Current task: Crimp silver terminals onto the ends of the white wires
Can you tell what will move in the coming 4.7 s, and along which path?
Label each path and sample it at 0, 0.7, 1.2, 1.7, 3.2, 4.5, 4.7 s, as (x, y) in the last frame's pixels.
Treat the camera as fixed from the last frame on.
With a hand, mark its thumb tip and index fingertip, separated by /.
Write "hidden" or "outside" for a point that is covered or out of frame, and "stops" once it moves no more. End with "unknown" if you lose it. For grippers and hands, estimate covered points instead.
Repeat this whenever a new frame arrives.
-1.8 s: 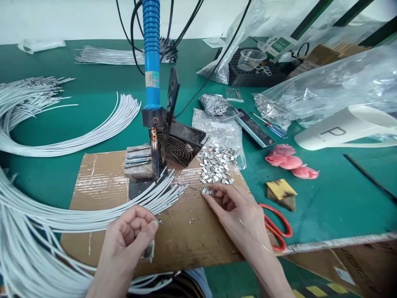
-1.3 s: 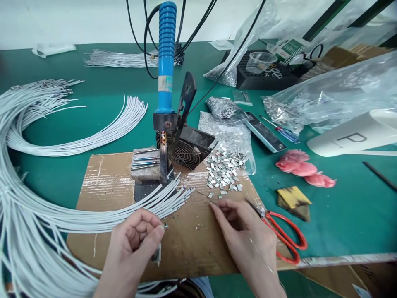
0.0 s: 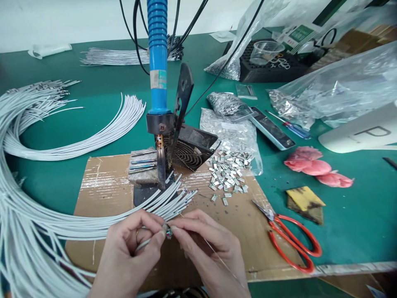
white wire: (145, 243) (143, 229) (139, 218) (141, 210) (141, 205) stops
small silver terminal: (169, 232) (164, 216) (159, 202) (161, 196) stops
thin solder wire: (214, 252) (196, 225) (204, 242) (206, 235) (208, 230) stops
left hand: (170, 235)/(161, 243) (167, 219)/(157, 227) (161, 206)/(155, 213) (162, 200)/(157, 204) (159, 195)/(157, 199) stops
right hand: (173, 227)/(165, 222) (201, 217)/(201, 243) (183, 214)/(183, 231) (180, 206)/(183, 221) (180, 203)/(186, 219) (179, 202)/(182, 217) (179, 202)/(182, 216)

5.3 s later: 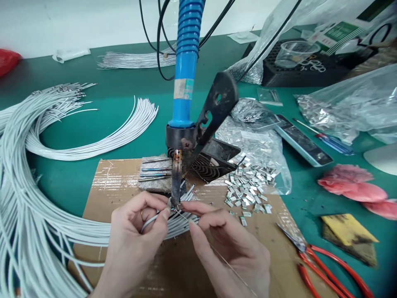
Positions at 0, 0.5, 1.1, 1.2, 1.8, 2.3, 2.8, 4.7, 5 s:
white wire: (150, 220) (150, 221) (150, 221) (149, 222) (150, 222) (150, 222) (150, 222) (184, 254) (184, 254)
white wire: hidden hidden hidden hidden hidden hidden hidden (193, 296) (180, 271)
small silver terminal: (174, 208) (175, 209) (175, 209) (175, 210) (175, 210) (176, 210) (175, 211) (199, 242) (199, 242)
thin solder wire: (223, 259) (223, 260) (222, 260) (223, 260) (221, 260) (219, 257) (221, 260) (271, 285) outside
left hand: (170, 210)/(170, 217) (171, 212)/(170, 216) (169, 212)/(169, 219) (168, 211)/(170, 217) (169, 213)/(169, 218) (171, 213)/(171, 218) (170, 212)/(169, 219) (203, 291)/outside (188, 270)/(179, 285)
right hand: (191, 220)/(194, 238) (189, 221)/(193, 239) (189, 222)/(191, 236) (189, 222)/(191, 236) (187, 222)/(189, 234) (187, 223)/(189, 233) (186, 223)/(188, 234) (228, 246)/(216, 254) (185, 270)/(183, 269)

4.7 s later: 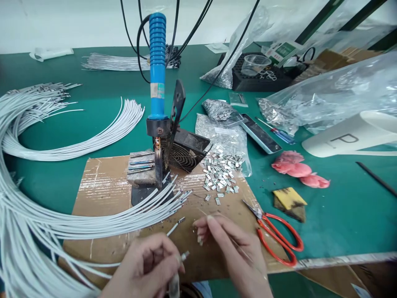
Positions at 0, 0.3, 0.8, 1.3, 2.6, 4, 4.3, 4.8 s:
red-handled scissors: (274, 232) (274, 232) (274, 232) (274, 232) (274, 232) (274, 232) (270, 231) (245, 269)
white wire: (177, 261) (165, 243) (169, 245) (169, 248) (152, 253) (154, 260) (139, 251) (145, 269)
thin solder wire: (233, 240) (211, 251) (213, 249) (214, 251) (212, 253) (217, 289) hidden hidden
left hand: (183, 252)/(180, 274) (171, 238)/(166, 256) (174, 242)/(169, 254) (175, 246)/(171, 258) (172, 241)/(166, 261) (178, 251)/(166, 266) (163, 241)/(156, 252) (165, 255)/(168, 267)
right hand: (203, 218)/(195, 227) (169, 240)/(168, 240) (177, 234)/(172, 249) (175, 240)/(174, 250) (175, 241)/(175, 257) (174, 244)/(179, 271) (246, 216)/(240, 225) (229, 272)/(230, 272)

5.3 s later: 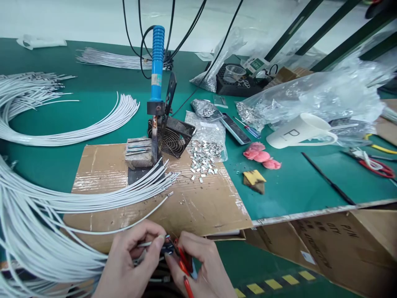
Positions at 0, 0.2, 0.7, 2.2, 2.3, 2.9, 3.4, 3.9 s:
red-handled scissors: (182, 260) (182, 261) (185, 261) (264, 243) (214, 243) (178, 250) stops
white wire: (146, 244) (146, 244) (149, 244) (134, 252) (138, 242) (140, 238) (140, 238) (143, 238)
thin solder wire: hidden hidden hidden hidden (196, 207) (194, 262) stops
left hand: (167, 237)/(168, 245) (166, 238)/(167, 246) (169, 238)/(170, 248) (158, 239)/(156, 258) (156, 230)/(154, 243) (160, 224)/(158, 238) (158, 224)/(158, 238) (161, 226)/(159, 241)
right hand: (169, 252)/(189, 268) (169, 248)/(190, 269) (174, 249)/(191, 268) (231, 212)/(238, 248) (202, 217)/(214, 246) (174, 240)/(187, 257) (173, 236)/(186, 259) (172, 237)/(182, 257)

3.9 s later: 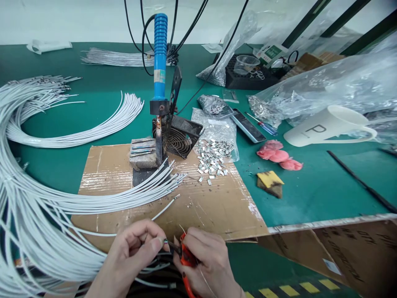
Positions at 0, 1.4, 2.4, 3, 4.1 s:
red-handled scissors: (185, 259) (183, 258) (192, 253) (182, 253) (232, 238)
white wire: (148, 245) (143, 245) (138, 241) (140, 242) (137, 238)
thin solder wire: (201, 272) (199, 270) (202, 256) (197, 265) hidden
left hand: (165, 233)/(164, 248) (162, 231)/(159, 248) (158, 225)/(158, 237) (160, 227)/(158, 242) (151, 224)/(153, 238)
right hand: (178, 242)/(189, 265) (176, 240)/(189, 267) (185, 227)/(200, 257) (174, 234)/(183, 258) (208, 218)/(212, 250)

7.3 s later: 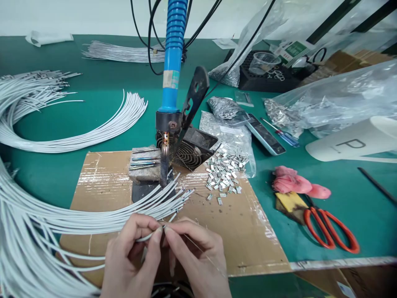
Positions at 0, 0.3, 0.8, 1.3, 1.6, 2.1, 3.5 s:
white wire: (145, 238) (147, 240) (145, 239) (136, 233) (131, 224) (142, 230) (144, 231)
small silver terminal: hidden hidden hidden hidden (210, 195) (179, 216) (167, 221)
thin solder wire: (203, 252) (204, 252) (203, 253) (216, 242) (243, 236) (219, 239) (206, 237)
left hand: (159, 228)/(161, 234) (159, 229)/(163, 235) (168, 228)/(157, 238) (159, 223)/(149, 228) (149, 213)/(144, 218) (160, 221)/(158, 230) (163, 224)/(159, 233)
right hand: (164, 228)/(158, 231) (167, 229)/(162, 235) (173, 225)/(166, 242) (195, 209)/(192, 226) (209, 194)/(212, 197) (182, 212)/(180, 215) (169, 217)/(162, 215)

